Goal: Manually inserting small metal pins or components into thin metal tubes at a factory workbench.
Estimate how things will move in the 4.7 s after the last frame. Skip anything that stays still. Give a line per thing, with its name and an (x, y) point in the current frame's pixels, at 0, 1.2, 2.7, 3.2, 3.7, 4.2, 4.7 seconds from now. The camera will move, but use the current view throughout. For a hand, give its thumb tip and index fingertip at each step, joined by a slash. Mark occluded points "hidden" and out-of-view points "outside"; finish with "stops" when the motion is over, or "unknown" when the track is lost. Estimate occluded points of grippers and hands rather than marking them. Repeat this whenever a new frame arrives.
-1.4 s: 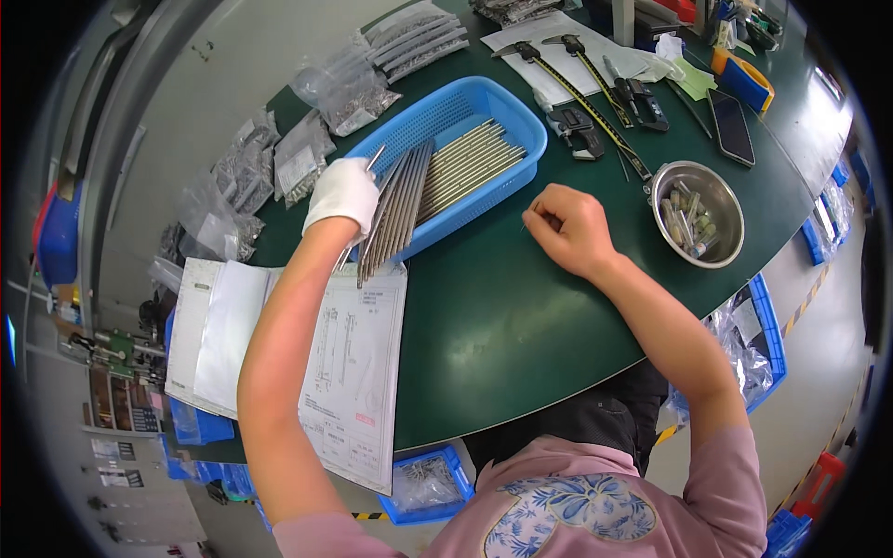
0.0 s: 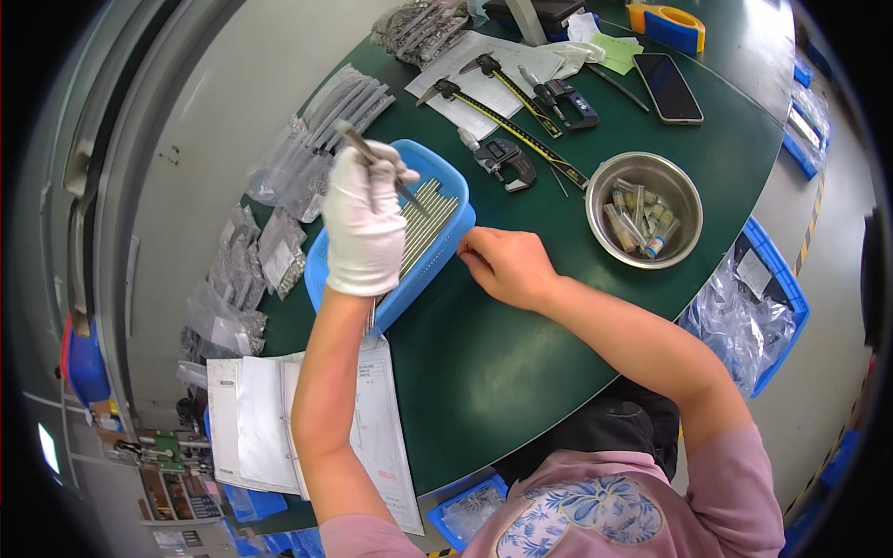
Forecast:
long metal tube with holes: (386, 167) (472, 380) (513, 411) (513, 411) (512, 414) (507, 413) (506, 410)
small thin metal pin: hidden hidden (474, 334) (488, 357) (480, 370) (491, 402) (490, 406)
left hand: (393, 166)/(396, 161) (472, 370)/(474, 358) (507, 395)/(518, 386) (505, 391)/(519, 383) (502, 388)/(516, 383) (489, 377)/(507, 380) (495, 381)/(512, 382)
right hand: (470, 255)/(470, 246) (512, 275)/(509, 266) (479, 326)/(473, 327) (491, 354)/(487, 355) (485, 364)/(478, 363) (506, 394)/(497, 396) (505, 405)/(496, 404)

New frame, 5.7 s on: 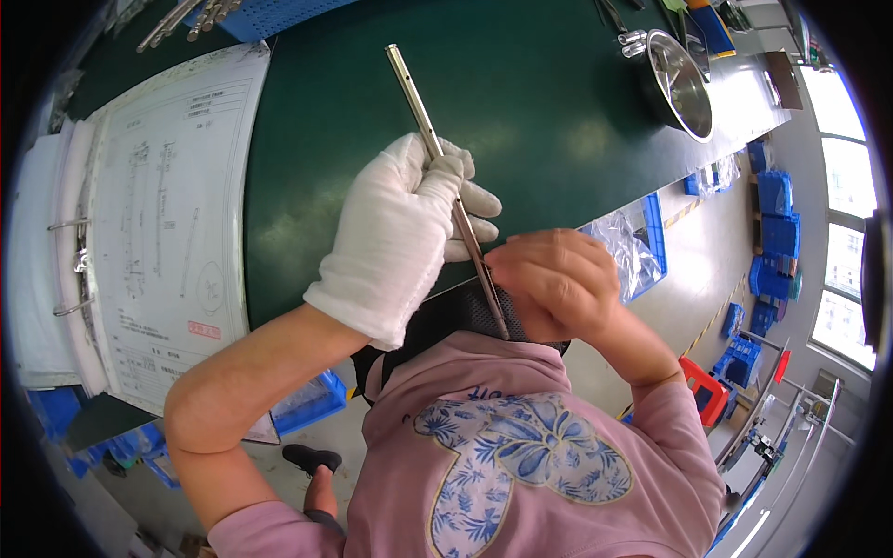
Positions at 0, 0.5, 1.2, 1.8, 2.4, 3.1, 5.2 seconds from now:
long metal tube with holes: (452, 194) (445, 195) (441, 191) (441, 189) (429, 195) (432, 193) hidden
left hand: (458, 152)/(469, 170) (447, 149)/(459, 168) (442, 153)/(457, 173) (441, 152)/(457, 172) (408, 151)/(433, 158) (425, 147)/(443, 152) unknown
right hand: (507, 272)/(503, 264) (513, 309)/(513, 299) (532, 304)/(525, 304) (507, 323)/(513, 313) (510, 306)/(501, 317) (532, 301)/(524, 290) (504, 279)/(506, 269)

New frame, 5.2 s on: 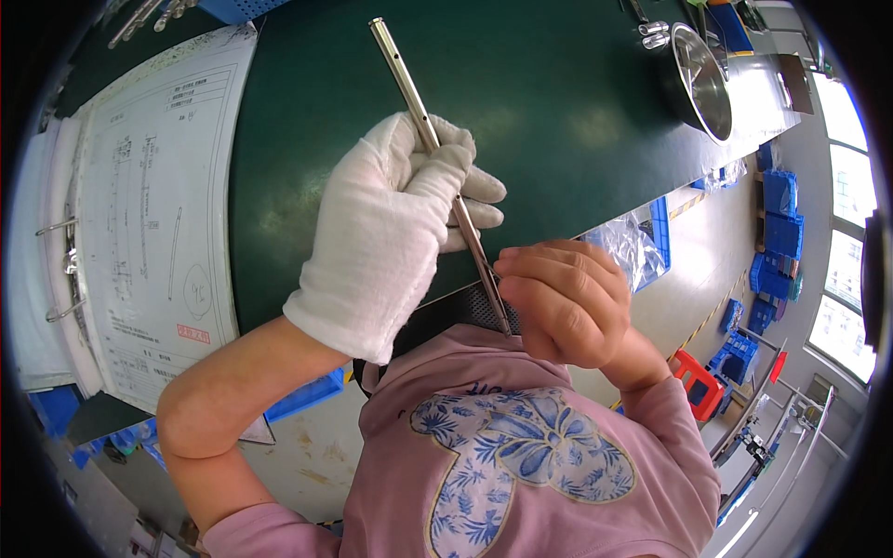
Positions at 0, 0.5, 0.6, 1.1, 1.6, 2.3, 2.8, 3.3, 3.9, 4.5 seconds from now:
long metal tube with holes: hidden (451, 184) (450, 185) (452, 185) (457, 185) (456, 185) (460, 188) (461, 188) (456, 192) outside
small thin metal pin: hidden (485, 217) (475, 204) (485, 171) (496, 134) (475, 129) (459, 63) (460, 64) (443, 70) outside
right hand: (511, 283)/(514, 275) (505, 226)/(510, 210) (494, 213)/(499, 200) (492, 228)/(495, 215) (510, 139)/(518, 126) (485, 131)/(483, 120) (477, 60)/(466, 49) (478, 62)/(469, 49) (468, 73)/(463, 60) outside

